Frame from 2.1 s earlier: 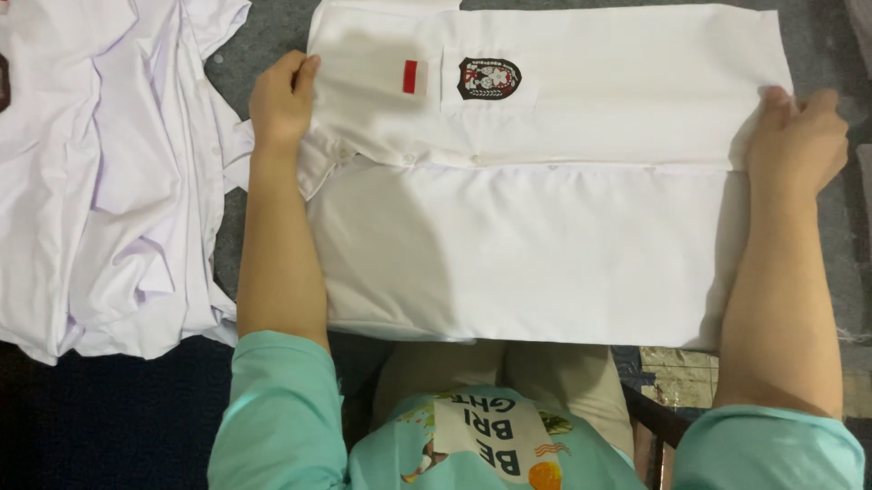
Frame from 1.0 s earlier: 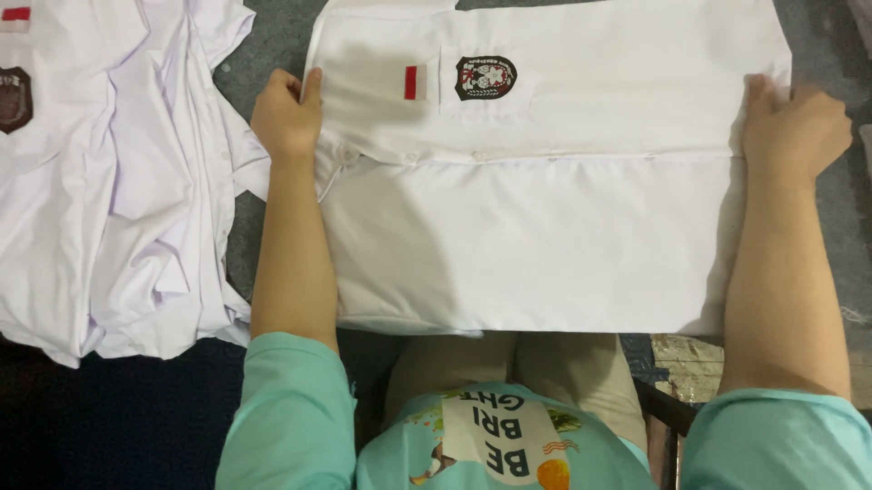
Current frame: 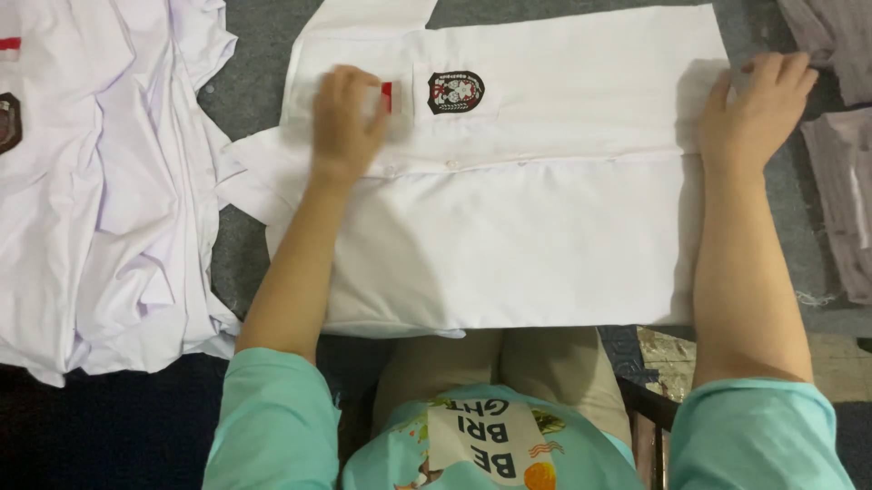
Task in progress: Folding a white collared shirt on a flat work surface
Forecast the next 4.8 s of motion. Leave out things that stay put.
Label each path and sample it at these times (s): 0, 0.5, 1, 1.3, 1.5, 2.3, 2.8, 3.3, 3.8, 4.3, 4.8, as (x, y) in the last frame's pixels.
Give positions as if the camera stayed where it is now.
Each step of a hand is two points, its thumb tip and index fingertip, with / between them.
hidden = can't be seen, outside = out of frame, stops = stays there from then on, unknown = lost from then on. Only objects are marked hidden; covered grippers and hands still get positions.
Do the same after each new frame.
left hand: (382, 101)/(377, 85) (516, 162)/(511, 160) (512, 156)/(509, 154) (514, 155)/(511, 152) (515, 154)/(512, 151) (515, 155)/(514, 153) (513, 156)/(513, 152) (519, 158)/(522, 152) (517, 158)/(520, 150) (519, 162)/(520, 153) (520, 167)/(522, 159)
right hand: (729, 79)/(750, 73) (543, 178)/(555, 177) (530, 170)/(532, 160) (526, 170)/(529, 163) (525, 172)/(529, 164) (524, 177)/(523, 168) (524, 179)/(529, 172) (524, 172)/(533, 168) (525, 171)/(534, 168) (525, 164)/(536, 164) (526, 165)/(534, 160)

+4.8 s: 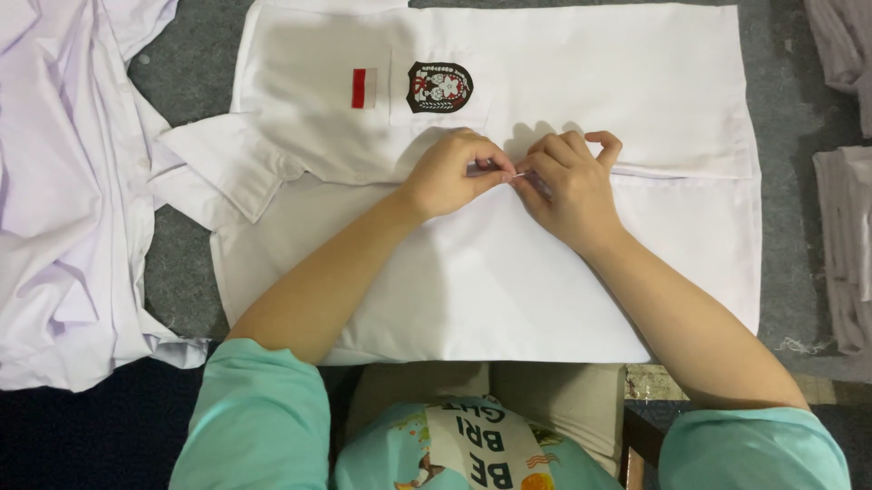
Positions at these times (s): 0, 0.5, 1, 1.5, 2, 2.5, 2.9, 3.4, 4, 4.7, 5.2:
left hand: (508, 180)/(510, 172) (502, 183)/(498, 177) (501, 183)/(494, 183) (497, 174)/(494, 174) (503, 186)/(497, 176) (491, 190)/(505, 159) (510, 182)/(515, 134) (515, 186)/(529, 141) (514, 185)/(526, 142) (544, 177)/(576, 158) (599, 178)/(597, 172)
right hand: (515, 178)/(524, 174) (517, 176)/(531, 180) (520, 174)/(529, 179) (522, 170)/(524, 174) (530, 186)/(532, 174) (605, 158)/(597, 160) (539, 178)/(546, 142) (570, 170)/(563, 142) (756, 160)/(776, 136) (742, 170)/(753, 169) (766, 164)/(740, 157)

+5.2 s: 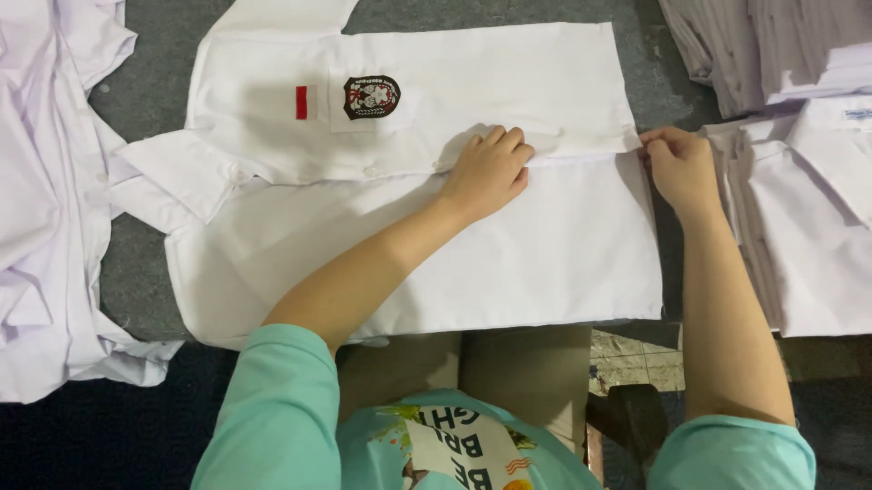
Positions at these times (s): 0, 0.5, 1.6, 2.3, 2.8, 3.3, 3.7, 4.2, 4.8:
left hand: (521, 169)/(518, 165) (520, 170)/(519, 164) (513, 155)/(513, 149) (511, 151)/(517, 149) (514, 155)/(518, 150) (515, 157)/(518, 153) (516, 158)/(519, 152) (514, 167)/(516, 157) (511, 171)/(511, 166)
right hand: (658, 148)/(638, 145) (626, 146)/(642, 151) (524, 173)/(526, 162) (519, 176)/(519, 166) (524, 170)/(528, 165) (524, 166)/(531, 166) (527, 165)/(535, 162) (530, 162)/(535, 163) (533, 158)/(536, 162)

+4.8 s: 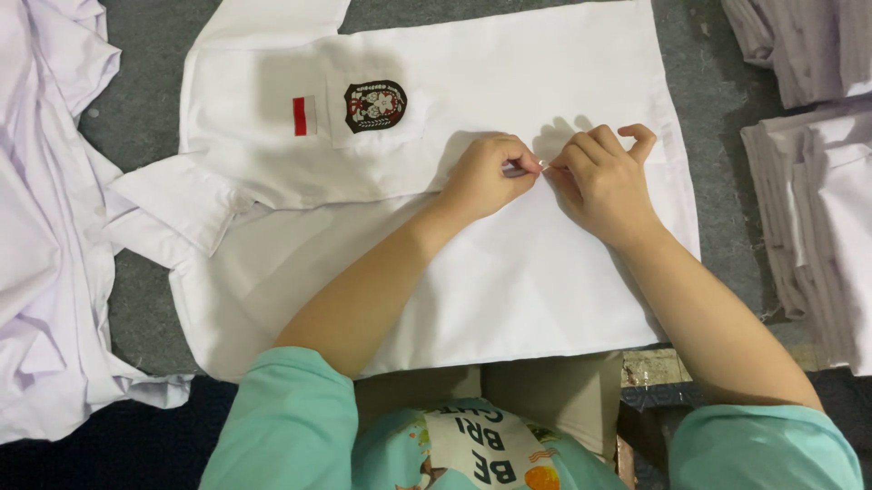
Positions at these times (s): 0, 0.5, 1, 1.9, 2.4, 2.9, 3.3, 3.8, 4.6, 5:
left hand: (534, 177)/(534, 173) (535, 175)/(533, 176) (537, 174)/(541, 165) (549, 193)/(561, 148) (555, 203)/(574, 163) (557, 208)/(573, 164) (558, 208)/(571, 163) (560, 206)/(574, 161) (562, 210)/(575, 163) (563, 213)/(572, 165)
right hand: (559, 164)/(563, 169) (560, 163)/(563, 169) (556, 169)/(559, 171) (672, 116)/(689, 137) (642, 137)/(677, 164) (648, 135)/(677, 136) (662, 126)/(690, 166) (666, 164)/(681, 161) (716, 109)/(686, 152) (664, 151)/(682, 157)

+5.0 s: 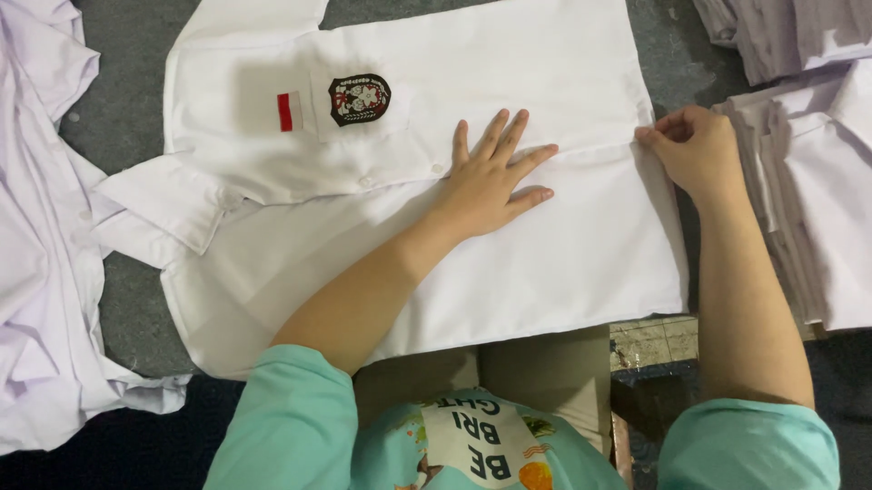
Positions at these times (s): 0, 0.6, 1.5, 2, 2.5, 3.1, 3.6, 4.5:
left hand: (548, 193)/(554, 147) (542, 187)/(551, 144) (542, 189)/(548, 144) (261, 235)/(200, 193) (176, 270)/(168, 285) (163, 242)/(119, 246) (158, 254)/(97, 249) (307, 240)/(277, 204)
right hand: (641, 130)/(658, 136) (680, 253)/(686, 245) (677, 297)/(687, 288) (678, 284)/(694, 298) (686, 265)/(704, 256) (698, 259)/(708, 252) (695, 262)/(708, 254) (539, 223)/(552, 175)

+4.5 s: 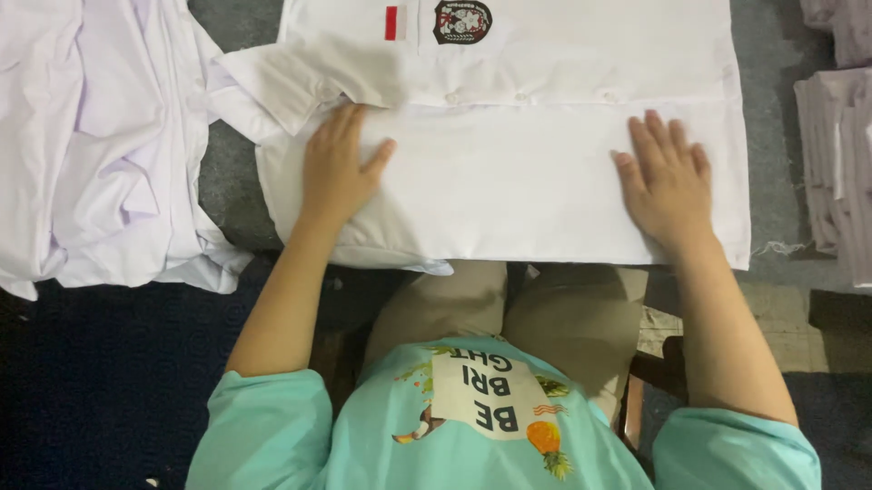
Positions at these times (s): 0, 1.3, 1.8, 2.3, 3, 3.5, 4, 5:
left hand: (390, 143)/(367, 106) (327, 87)/(288, 78) (332, 55)/(281, 30) (396, 20)/outside outside outside outside outside/(280, 16)
right hand: (620, 151)/(635, 116) (727, 109)/(773, 95) (687, 80)/(707, 48) (655, 34)/outside outside outside outside outside/(743, 14)

